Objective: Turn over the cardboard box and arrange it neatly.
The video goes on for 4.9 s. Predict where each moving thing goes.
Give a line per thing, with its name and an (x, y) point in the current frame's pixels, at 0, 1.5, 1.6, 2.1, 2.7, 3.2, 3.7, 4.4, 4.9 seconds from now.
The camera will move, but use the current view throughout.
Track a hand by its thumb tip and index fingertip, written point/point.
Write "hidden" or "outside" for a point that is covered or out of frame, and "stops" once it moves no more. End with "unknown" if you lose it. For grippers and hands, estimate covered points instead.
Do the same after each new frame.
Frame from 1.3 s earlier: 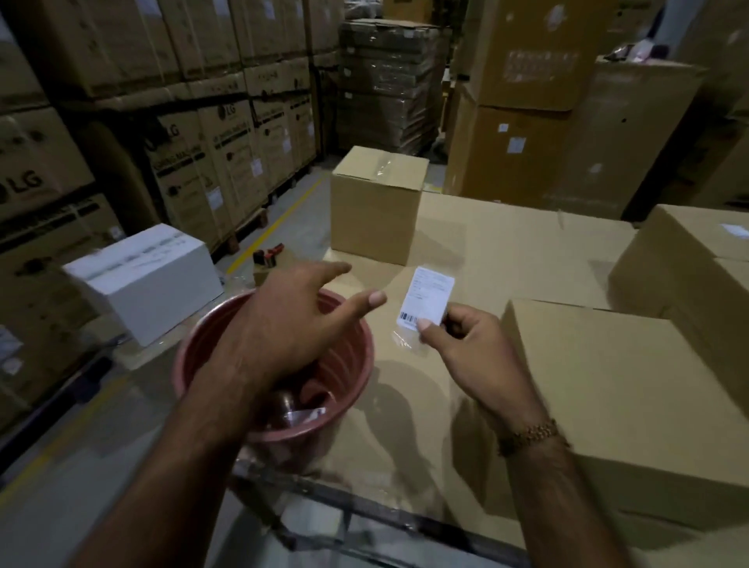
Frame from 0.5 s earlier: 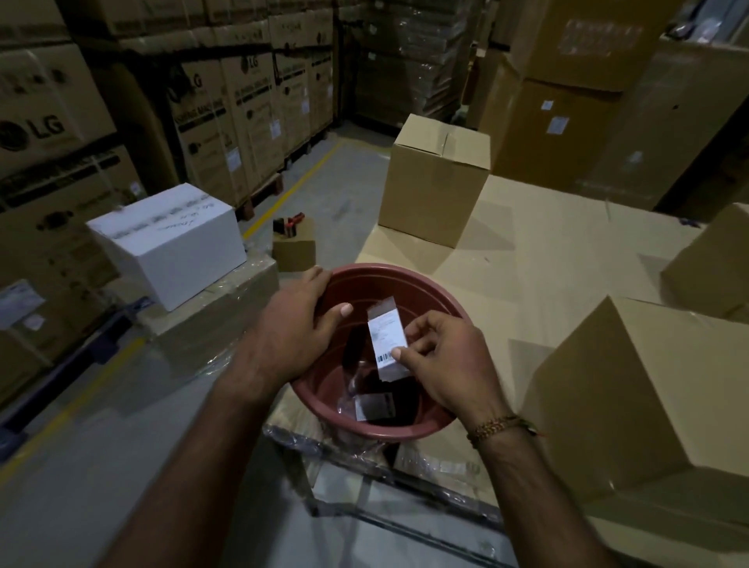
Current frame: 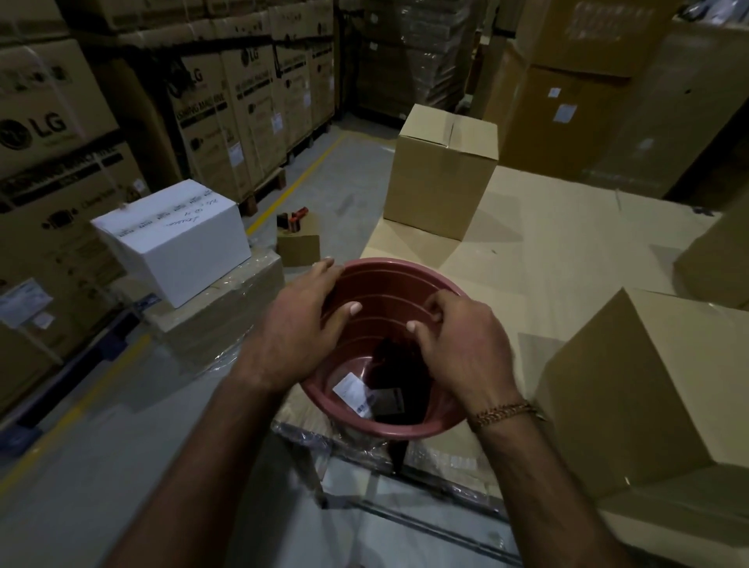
taped cardboard box: (655, 410) (630, 373) (624, 369) (617, 364) (617, 346) (595, 379) (561, 352) (454, 270) (422, 238)
left hand: (356, 302)/(346, 256) (670, 426)/(657, 373) (667, 433)/(649, 378) (695, 457)/(680, 397) (723, 430)/(667, 360) (715, 392)/(665, 349) (656, 327)/(628, 330) (463, 230)/(442, 212) (428, 189)/(406, 170)
right hand: (408, 316)/(429, 301) (741, 435)/(724, 386) (730, 446)/(732, 385) outside outside outside outside (554, 233)/(559, 215) (491, 195)/(497, 182)

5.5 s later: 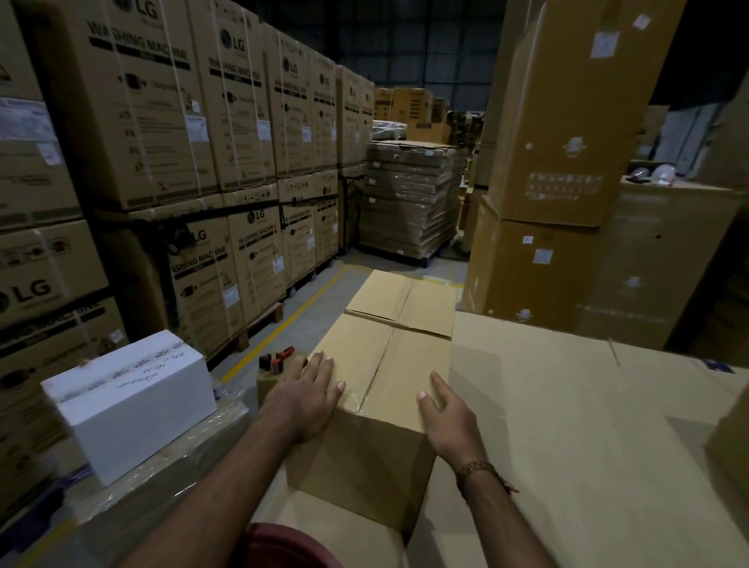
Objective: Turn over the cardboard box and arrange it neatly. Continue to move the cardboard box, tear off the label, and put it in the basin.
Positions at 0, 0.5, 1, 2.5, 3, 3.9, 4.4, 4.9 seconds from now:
taped cardboard box: (372, 412) (376, 411) (372, 406) (339, 369) stops
left hand: (341, 381)/(329, 354) (343, 377)/(330, 352) (348, 367)/(335, 344) outside unknown
right hand: (424, 390)/(439, 370) (423, 385)/(440, 369) (444, 376)/(453, 372) unknown

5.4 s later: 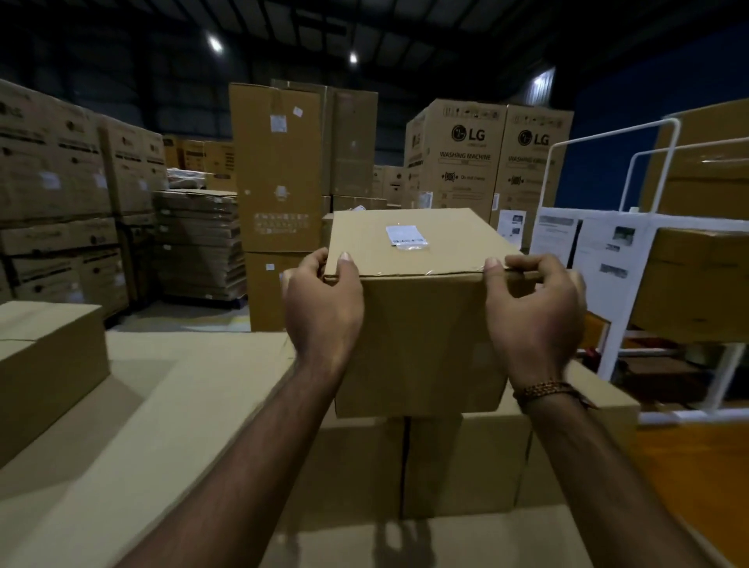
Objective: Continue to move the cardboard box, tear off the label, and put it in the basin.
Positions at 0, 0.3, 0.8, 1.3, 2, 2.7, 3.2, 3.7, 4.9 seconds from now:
taped cardboard box: (419, 310) (339, 342) (148, 490) outside outside outside stops
white barcode label: (406, 237) (275, 259) outside outside outside outside outside outside outside
left hand: (336, 249)/(314, 241) (148, 276)/(136, 260) outside outside outside outside outside outside outside
right hand: (497, 254)/(516, 259) (389, 296)/(415, 299) (78, 554)/(139, 538) outside/(73, 565) outside outside/(3, 501) outside/(1, 515) outside outside

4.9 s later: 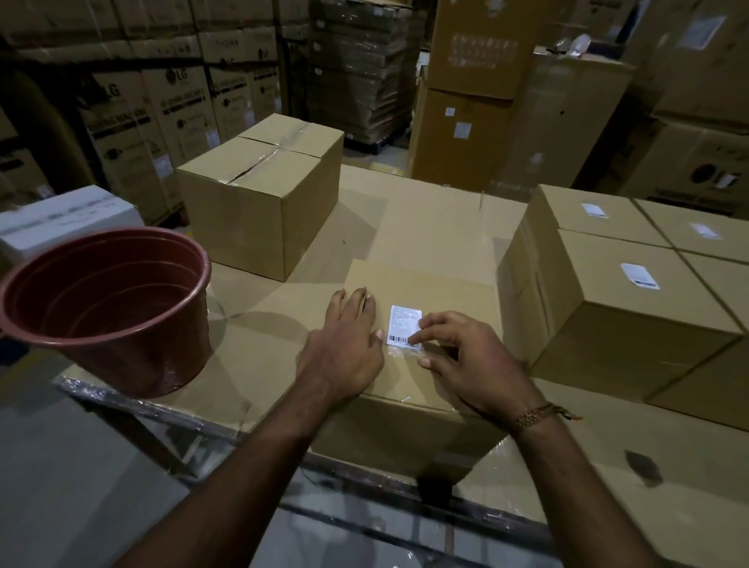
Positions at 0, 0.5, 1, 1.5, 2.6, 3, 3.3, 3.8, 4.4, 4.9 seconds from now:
white barcode label: (404, 327) (404, 327) (406, 329) (406, 325) (416, 309) (414, 311) (409, 313) (412, 314) (423, 312) (419, 321)
left hand: (379, 327)/(370, 291) (379, 327)/(370, 291) (381, 329)/(396, 293) (378, 327)/(373, 293) stops
right hand: (425, 361)/(413, 342) (426, 351)/(422, 352) (426, 342)/(426, 344) (431, 337)/(428, 338) (441, 326)/(422, 299) (429, 316)/(415, 301) (427, 327)/(414, 306) (433, 320)/(419, 299) (449, 305)/(429, 289) (429, 314)/(427, 301)

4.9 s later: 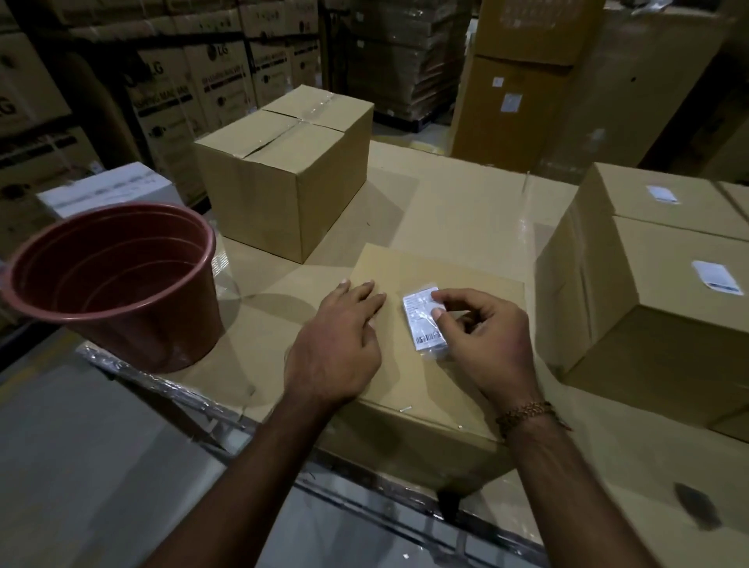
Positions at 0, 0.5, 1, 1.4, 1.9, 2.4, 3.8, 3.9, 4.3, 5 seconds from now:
taped cardboard box: (427, 369) (427, 369) (427, 369) (427, 369) (427, 369) (427, 369) (466, 366) (461, 366) (418, 312) (422, 261)
white barcode label: (425, 320) (294, 305) (119, 256) (100, 255) (100, 263) (80, 302) hidden hidden hidden hidden
left hand: (368, 318)/(382, 287) (214, 278)/(227, 247) (13, 223)/(21, 189) (33, 223)/(31, 196) (39, 224)/(52, 204) (34, 216)/(50, 203) (325, 362)/(320, 327) (336, 367)/(333, 351) (335, 284)/(326, 266) (373, 208)/(369, 187)
right hand: (440, 310)/(438, 296) (324, 297)/(323, 281) (166, 249)/(154, 245) (126, 250)/(121, 245) (125, 269)/(130, 253) (144, 240)/(150, 235) (387, 337)/(429, 287) (385, 338)/(424, 289) (422, 272)/(436, 225) (463, 242)/(462, 220)

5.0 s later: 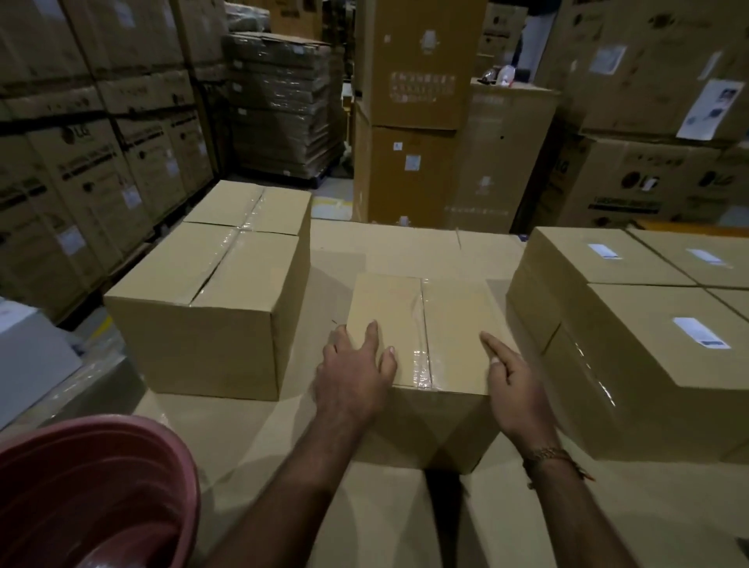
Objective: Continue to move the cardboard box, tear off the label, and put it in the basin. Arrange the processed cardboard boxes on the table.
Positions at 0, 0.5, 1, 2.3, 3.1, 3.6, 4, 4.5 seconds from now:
taped cardboard box: (424, 365) (388, 308) (367, 272) (351, 252) stops
left hand: (391, 345)/(371, 315) (333, 269)/(326, 258) (306, 259)/(290, 224) (294, 261)/(291, 222) (311, 203)/(305, 180) (485, 381)/(487, 355) (681, 445)/(680, 414) (692, 430)/(686, 403)
right hand: (500, 362)/(486, 334) (450, 288)/(443, 271) (418, 246)/(414, 235) (396, 227)/(393, 217) (416, 259)/(406, 254) (556, 412)/(540, 397) outside outside

